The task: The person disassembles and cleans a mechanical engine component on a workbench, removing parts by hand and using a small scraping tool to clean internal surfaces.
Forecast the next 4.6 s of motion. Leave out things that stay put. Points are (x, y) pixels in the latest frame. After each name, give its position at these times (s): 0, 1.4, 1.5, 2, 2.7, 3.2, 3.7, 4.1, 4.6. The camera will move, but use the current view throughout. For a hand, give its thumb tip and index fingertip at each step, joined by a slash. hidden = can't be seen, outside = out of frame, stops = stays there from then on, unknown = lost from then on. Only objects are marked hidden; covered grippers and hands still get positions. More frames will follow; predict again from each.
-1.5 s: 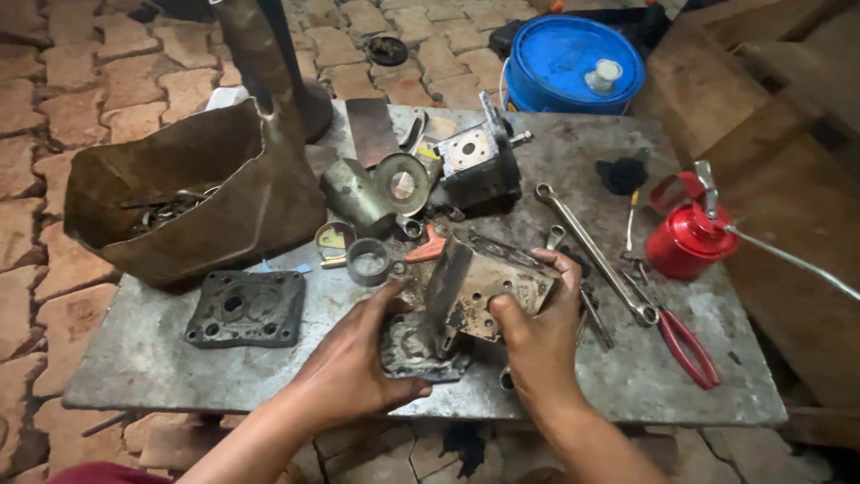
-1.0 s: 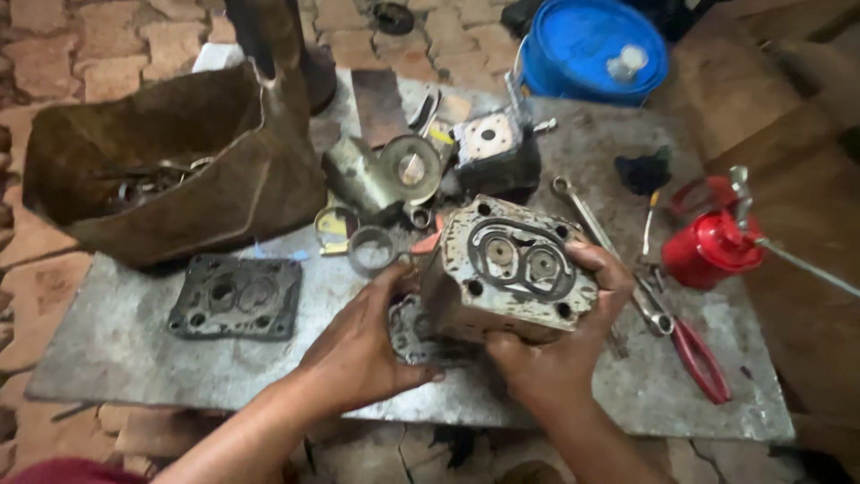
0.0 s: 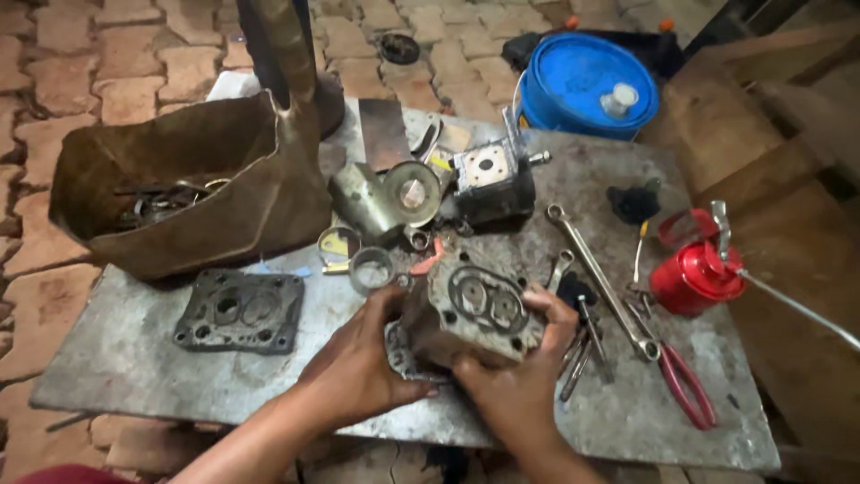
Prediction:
metal gear pump body: (473, 309) (555, 280) (592, 267) (488, 307) (488, 300) (494, 297) (487, 300) (506, 278) (483, 292)
black rubber O-ring seal: (486, 300) (633, 264) (649, 261) (498, 299) (500, 291) (502, 285) (492, 290) (517, 259) (495, 274)
right hand: (463, 351)/(530, 296) (560, 322)/(641, 273) (557, 315)/(692, 289) (472, 355)/(542, 298) (476, 340)/(555, 279) (478, 336)/(551, 264) (470, 343)/(546, 269) (485, 311)/(564, 246) (467, 335)/(533, 272)

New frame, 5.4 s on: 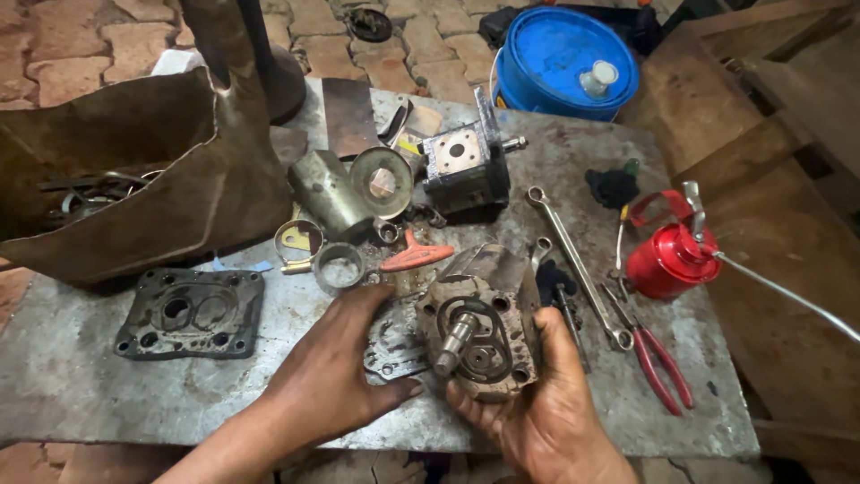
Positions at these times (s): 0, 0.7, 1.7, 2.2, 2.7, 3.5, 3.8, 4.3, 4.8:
metal gear pump body: (480, 327) (498, 303) (506, 299) (502, 329) (508, 421) (465, 389) (458, 361) (448, 363) (452, 366)
black rubber O-ring seal: hidden hidden hidden hidden (482, 399) (462, 373) (455, 355) (446, 376) (445, 370)
left hand: (412, 386)/(387, 283) (444, 340)/(415, 348) (436, 361)/(426, 392) (402, 341)/(421, 334) (465, 393)/(480, 325) (393, 326)/(451, 297) (411, 331)/(421, 282) (413, 341)/(409, 278) (391, 318)/(409, 287)
right hand: (551, 309)/(482, 315) (540, 301)/(503, 300) (541, 305)/(524, 294) (524, 347)/(552, 295) outside/(603, 387) (421, 477)/(546, 367) (439, 427)/(538, 316) (496, 373)/(496, 303) (535, 341)/(500, 309)

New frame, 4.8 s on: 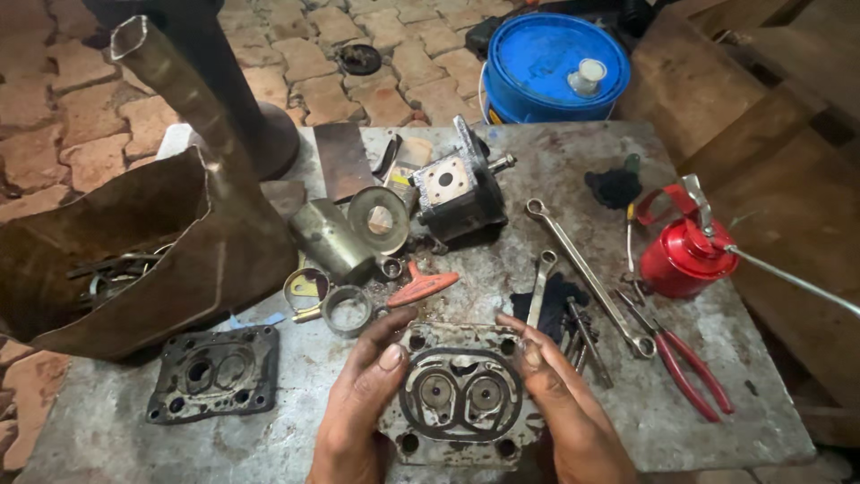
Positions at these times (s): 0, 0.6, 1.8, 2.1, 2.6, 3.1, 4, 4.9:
metal gear pump body: (460, 394) (463, 399) (437, 393) (422, 402) (422, 406) (423, 413) (435, 409) (430, 400)
green and yellow screwdriver: (630, 214) (630, 214) (630, 214) (621, 209) (604, 214) (578, 222) (509, 390) (484, 387)
black rubber O-ring seal: (460, 394) (472, 400) (431, 402) stops
left hand: (388, 358)/(409, 319) (412, 372)/(411, 325) (394, 386)/(393, 351) (361, 365)/(369, 341) (364, 377)/(366, 345) (376, 378)/(371, 350) (395, 370)/(383, 347) (386, 361)/(382, 342)
right hand: (540, 359)/(506, 326) (520, 352)/(487, 329) (599, 258)/(617, 233) (608, 247)/(611, 231) (606, 243)/(619, 215) (603, 273)/(592, 235) (534, 411)/(512, 384) (497, 418)/(483, 374)

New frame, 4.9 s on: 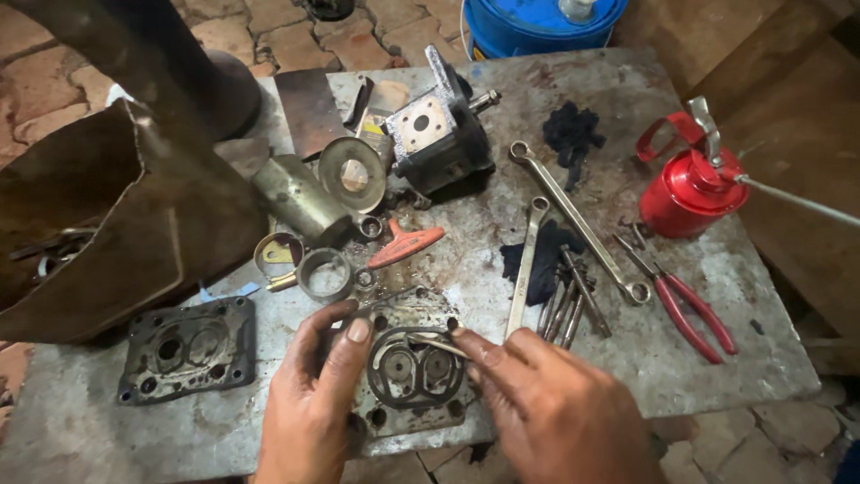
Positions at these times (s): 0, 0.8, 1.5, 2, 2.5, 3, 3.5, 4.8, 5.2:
metal gear pump body: (410, 370) (408, 374) (396, 378) (410, 378) (410, 381) (413, 381) (409, 381) (436, 383) (439, 386)
green and yellow screwdriver: (464, 354) (438, 330) (428, 355) (466, 424) (630, 254) (650, 229) (636, 237) (645, 268) (645, 268)
black rubber O-ring seal: (415, 368) (415, 373) hidden hidden (602, 288) (596, 258) (596, 262) (589, 269) (589, 269)
left hand: (358, 333)/(357, 313) (366, 336)/(363, 309) (366, 343)/(362, 313) (369, 341)/(363, 309) (358, 341)/(359, 313) (360, 341)/(356, 313) (360, 344)/(356, 311) (383, 406)/(372, 308) (374, 421)/(373, 297)
right hand: (480, 384)/(465, 339) (450, 347)/(443, 313) (425, 380)/(441, 344) (514, 455)/(509, 431) (599, 281)/(606, 272) (628, 247)/(635, 231) (621, 256)/(640, 221) (489, 426)/(463, 320) (523, 361)/(493, 324)

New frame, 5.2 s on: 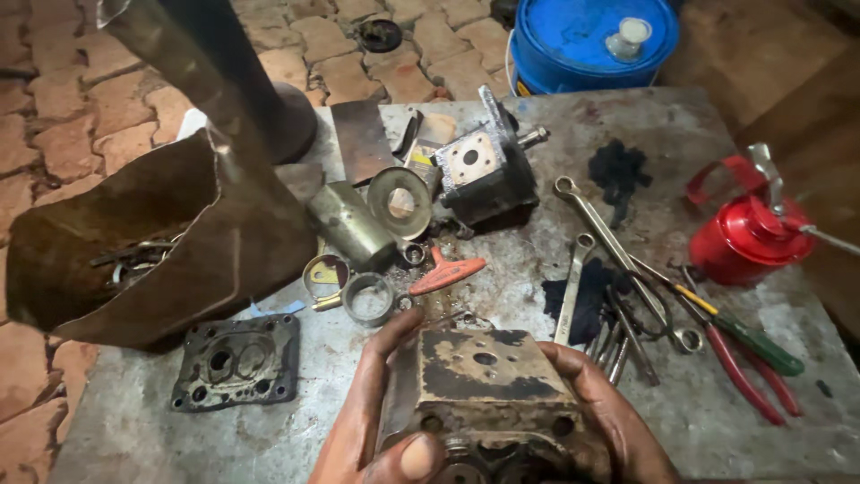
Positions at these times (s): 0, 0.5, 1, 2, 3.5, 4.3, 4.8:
metal gear pump body: (481, 410) (478, 419) (452, 325) (463, 462) (466, 453) (468, 460) (458, 457)
left hand: (429, 440)/(422, 317) (402, 416)/(426, 342) (341, 298)/(414, 272) (375, 445)/(426, 386) (379, 446)/(430, 380) (382, 453)/(436, 393) (375, 448)/(431, 391)
right hand: (566, 391)/(533, 351) (573, 398)/(514, 346) (434, 435)/(492, 246) (510, 431)/(500, 404) (490, 464)/(513, 380) (514, 458)/(513, 391) (503, 460)/(511, 390)

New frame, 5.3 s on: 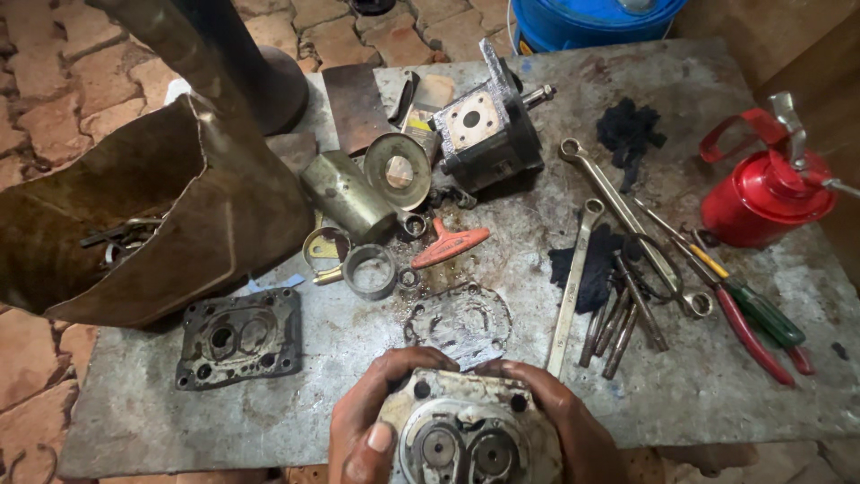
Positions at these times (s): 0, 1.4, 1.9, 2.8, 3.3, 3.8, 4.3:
metal gear pump body: (466, 433) (462, 392) (460, 395) (449, 401) (434, 396) (441, 399) (449, 398)
green and yellow screwdriver: (712, 265) (712, 265) (712, 265) (712, 265) (715, 255) (619, 373) (582, 389)
left hand: (380, 428)/(433, 370) (410, 365)/(425, 346) (403, 357)/(415, 360) (399, 357)/(391, 371) (384, 343)/(387, 353) (391, 348)/(404, 354) (399, 341)/(402, 353)
right hand: (506, 438)/(517, 366) (504, 390)/(503, 322) (494, 404)/(486, 330) (543, 388)/(553, 341) (729, 279)/(733, 254) (653, 403)/(627, 364) (629, 424)/(604, 384)

